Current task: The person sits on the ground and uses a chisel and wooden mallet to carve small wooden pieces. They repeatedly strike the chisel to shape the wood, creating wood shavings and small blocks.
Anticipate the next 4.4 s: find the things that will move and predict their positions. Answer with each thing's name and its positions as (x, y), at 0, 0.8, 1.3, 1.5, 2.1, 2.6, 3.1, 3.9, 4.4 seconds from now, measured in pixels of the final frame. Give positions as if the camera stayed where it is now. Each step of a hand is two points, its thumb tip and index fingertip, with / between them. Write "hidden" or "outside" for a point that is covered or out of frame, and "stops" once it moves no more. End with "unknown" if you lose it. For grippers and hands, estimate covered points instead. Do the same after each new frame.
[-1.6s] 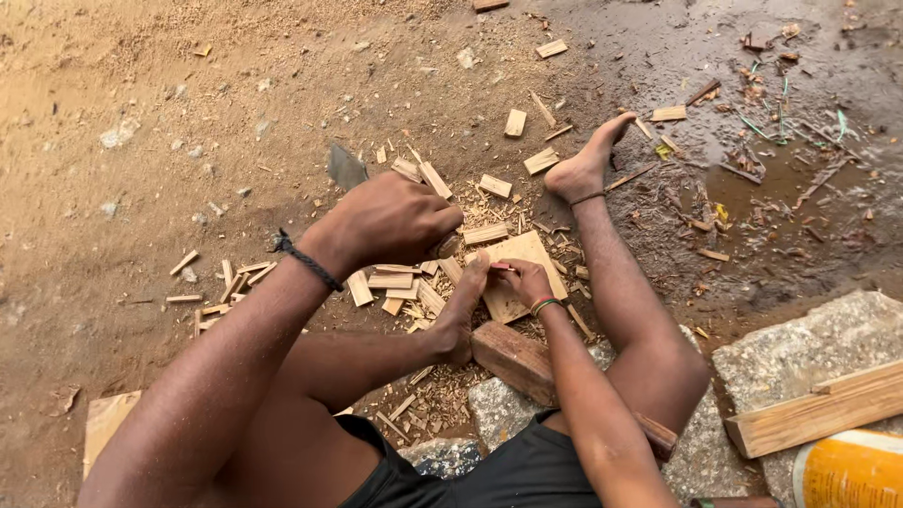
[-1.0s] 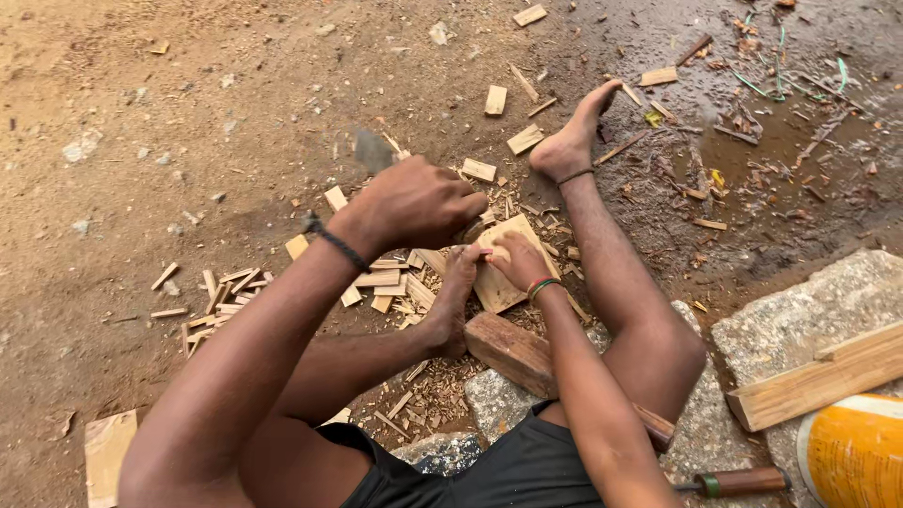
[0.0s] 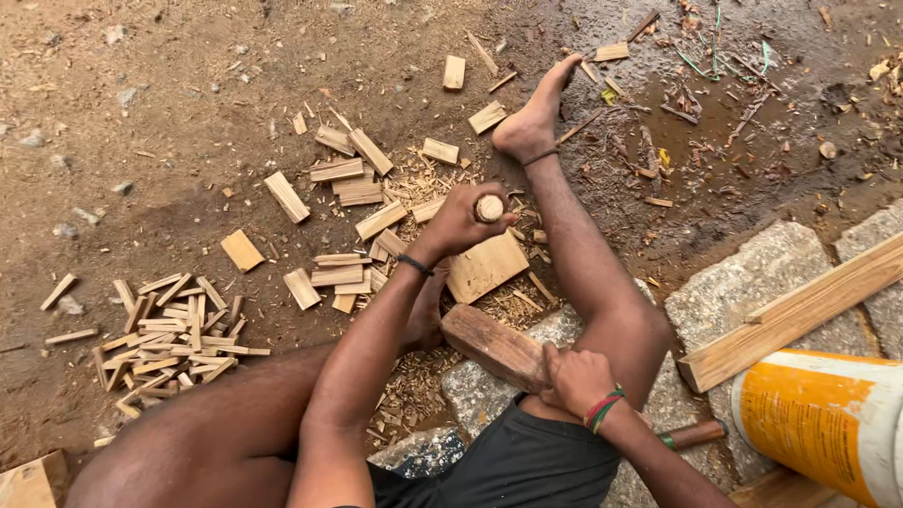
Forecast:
wide-bladed chisel with wooden handle: (484, 217) (459, 199) (494, 220) (489, 210) hidden hidden (476, 237) (474, 228) (450, 197)
large wooden mallet: (516, 358) (554, 342) (766, 326) (759, 275) (560, 234) (549, 237) (648, 228) (659, 251) (663, 254)
left hand: (517, 222)/(504, 214) (491, 196)/(479, 197) (522, 234)/(511, 219) (516, 224)/(500, 217) (512, 239)/(511, 223) (502, 245)/(506, 224) (500, 247)/(495, 240) (505, 236)/(487, 232) (485, 197)/(471, 196)
right hand: (543, 392)/(552, 352) (590, 405)/(596, 355) (640, 363)/(703, 339) (625, 335)/(681, 309) (601, 291)/(632, 224) (571, 283)/(605, 219) (628, 302)/(704, 259) (621, 318)/(695, 279) (621, 314)/(695, 277)

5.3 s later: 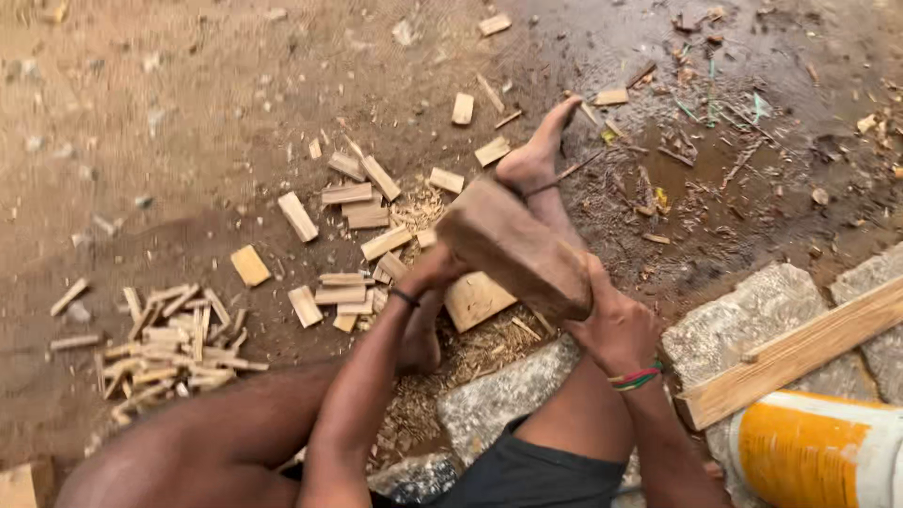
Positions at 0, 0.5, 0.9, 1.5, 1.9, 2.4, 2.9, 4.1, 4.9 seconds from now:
wide-bladed chisel with wooden handle: (466, 248) (471, 261) (473, 248) (478, 254) (472, 252) (465, 250) (459, 248) (533, 243) (105, 241)
large wooden mallet: (529, 257) (657, 255) (651, 261) (680, 241) (529, 260) (518, 255) (537, 234) (659, 420) (658, 428)
left hand: (488, 269)/(480, 257) (495, 275)/(484, 265) (502, 264)/(492, 251) (506, 267)/(499, 256) (487, 260)/(484, 234) (477, 263)/(476, 250) (486, 265)/(478, 237) (576, 249)/(559, 235) (226, 219)/(211, 196)
right hand: (556, 322)/(589, 252) (626, 321)/(708, 276) (618, 330)/(692, 287) (620, 310)/(711, 274) (560, 309)/(611, 250) (544, 313)/(585, 254) (563, 308)/(610, 251) (636, 466)/(681, 454) (505, 307)/(541, 271)

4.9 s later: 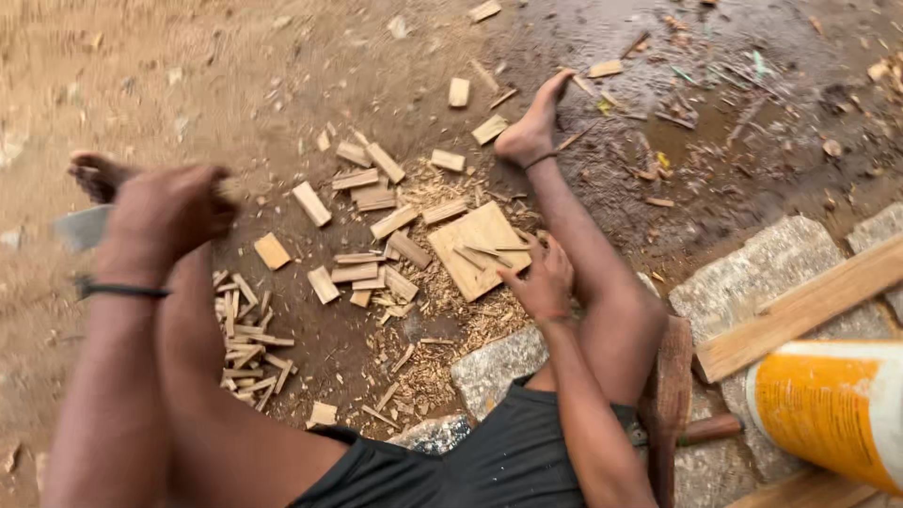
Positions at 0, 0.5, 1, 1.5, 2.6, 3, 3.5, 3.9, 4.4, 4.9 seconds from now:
wide-bladed chisel with wooden handle: (141, 220) (117, 248) (129, 267) (132, 265) (151, 240) (340, 190) (366, 202) (358, 205) (398, 192) (466, 214)
bunch of split wooden sticks: (487, 255) (450, 252) (462, 252) hidden hidden hidden hidden hidden hidden hidden
small flat wooden block: (356, 258) (356, 258) (356, 258) (356, 258) (398, 255) (457, 254) (463, 271) (456, 272) (454, 260) hidden
left hand: (235, 200)/(222, 182) (178, 242)/(163, 224) (195, 259)/(175, 249) (190, 248)/(166, 234) (219, 216)/(205, 208) (422, 177)/(410, 179) (436, 197)/(423, 203) (417, 204)/(403, 209) (456, 188)/(448, 184) (495, 208)/(484, 204)
right hand: (501, 273)/(533, 237) (454, 264)/(462, 250) (462, 263)/(468, 252) (272, 321)/(293, 273) (403, 262)/(399, 250) (463, 262)/(464, 247) (470, 275)/(466, 263) (467, 279)/(461, 265) (488, 254)/(492, 238) (702, 413)/(707, 421)

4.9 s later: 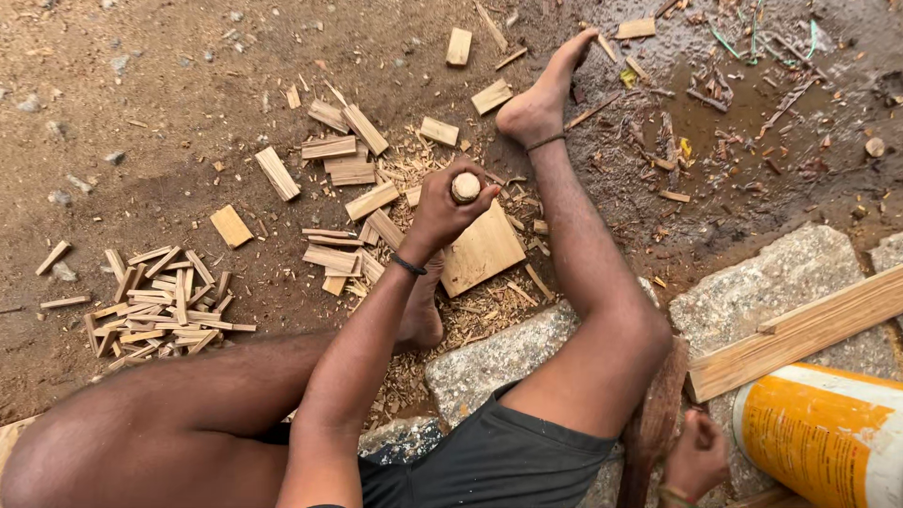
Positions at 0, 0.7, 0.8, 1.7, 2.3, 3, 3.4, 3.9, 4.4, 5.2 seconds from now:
wide-bladed chisel with wooden handle: (463, 193) (470, 211) (469, 210) (458, 213) (452, 216) (474, 223) (442, 196) (459, 213) (456, 214) (452, 217)
large wooden mallet: (656, 416) (656, 405) (657, 400) (514, 237) (750, 257) (746, 237) (765, 237) (767, 241) (520, 247) (587, 211)
left hand: (498, 190)/(484, 183) (500, 217)/(489, 207) (499, 214)/(488, 201) (493, 242)/(483, 219) (486, 220)/(469, 215) (508, 230)/(492, 225) (475, 196)/(462, 194) (492, 221)/(481, 214) (485, 224)/(481, 217) (488, 216)/(472, 213)
right hand: (692, 411)/(695, 418) (618, 434)/(674, 432) (624, 430)/(672, 428) (593, 270)/(588, 222) (654, 279)/(713, 257) (620, 277)/(702, 270) (630, 271)/(691, 263) (630, 271)/(712, 265) (583, 272)/(598, 238) (582, 271)/(660, 230)

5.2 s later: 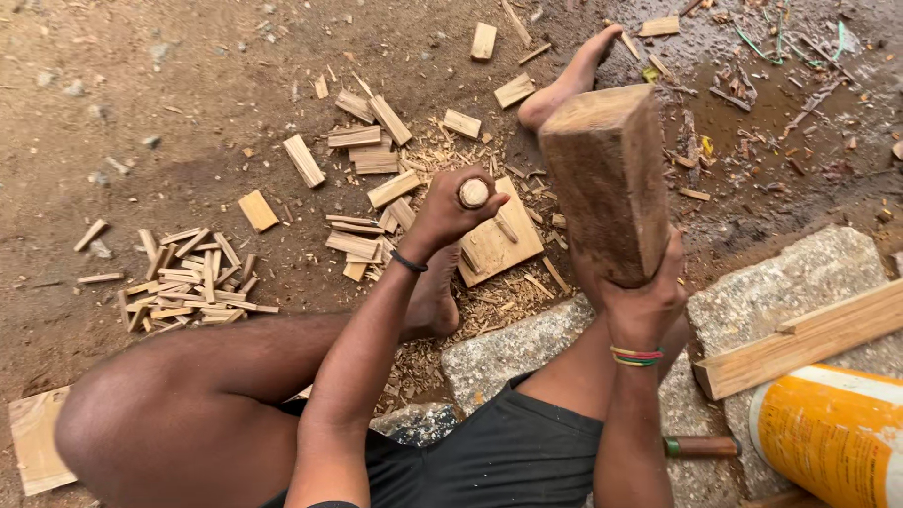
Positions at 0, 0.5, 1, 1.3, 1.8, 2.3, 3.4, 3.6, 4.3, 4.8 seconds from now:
wide-bladed chisel with wooden handle: (470, 200) (473, 200) (479, 199) (470, 202) (456, 207) (442, 212) (427, 195) (280, 155) (167, 194) (146, 203)
large wooden mallet: (610, 195) (613, 194) (643, 185) (541, 194) (528, 208) (642, 211) (654, 409) stops
bunch of short wooden pegs: hidden hidden hidden hidden hidden (471, 248) (471, 248) (471, 248) (478, 229) (515, 218)
left hand: (506, 201)/(490, 197) (509, 201)/(491, 195) (514, 199)/(494, 194) (499, 214)/(485, 180) (501, 211)/(491, 193) (470, 203)/(460, 206) (472, 199)/(449, 187) (351, 165)/(343, 165) (205, 203)/(194, 177) (194, 209)/(173, 194)
right hand: (597, 258)/(679, 220) (598, 265)/(677, 225) (601, 257)/(696, 221) (569, 250)/(619, 191) (578, 244)/(603, 197) (653, 283)/(725, 241) (701, 391)/(726, 386) (493, 273)/(516, 239) (469, 239)/(464, 233) (496, 220)/(499, 218)

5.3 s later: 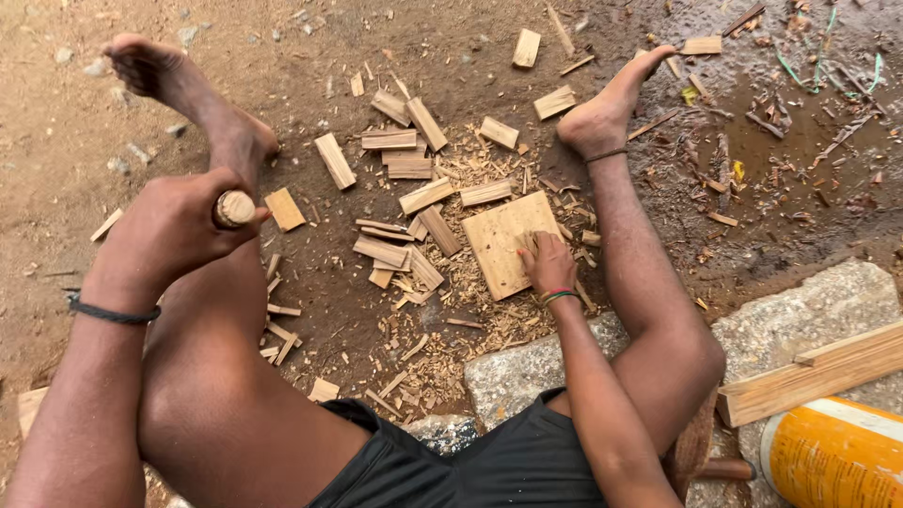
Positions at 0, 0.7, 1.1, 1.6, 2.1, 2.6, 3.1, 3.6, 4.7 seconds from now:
wide-bladed chisel with wooden handle: (216, 217) (192, 212) (192, 216) (195, 216) (346, 233) (368, 222) (262, 208) (353, 273) (314, 250)
bunch of short wooden pegs: (531, 247) (566, 238) hidden hidden hidden hidden hidden hidden hidden
narrow wooden piece: (527, 243) (527, 243) (527, 243) (536, 251) (582, 356) (582, 356) (483, 252) outside (624, 344)
left hand: (264, 224)/(238, 207) (244, 214)/(218, 192) (251, 214)/(220, 197) (251, 213)/(220, 195) (401, 226)/(400, 227) (450, 206)/(437, 211) (331, 198)/(320, 208) (438, 263)/(425, 269) (397, 262)/(391, 243)
right hand: (521, 250)/(536, 236) (553, 237)/(551, 240) (332, 325)/(340, 299) (533, 245)/(544, 246) (533, 261)/(531, 253) (522, 254)/(526, 252) (448, 241)/(462, 243) (509, 298)/(522, 286) (494, 261)/(501, 253)

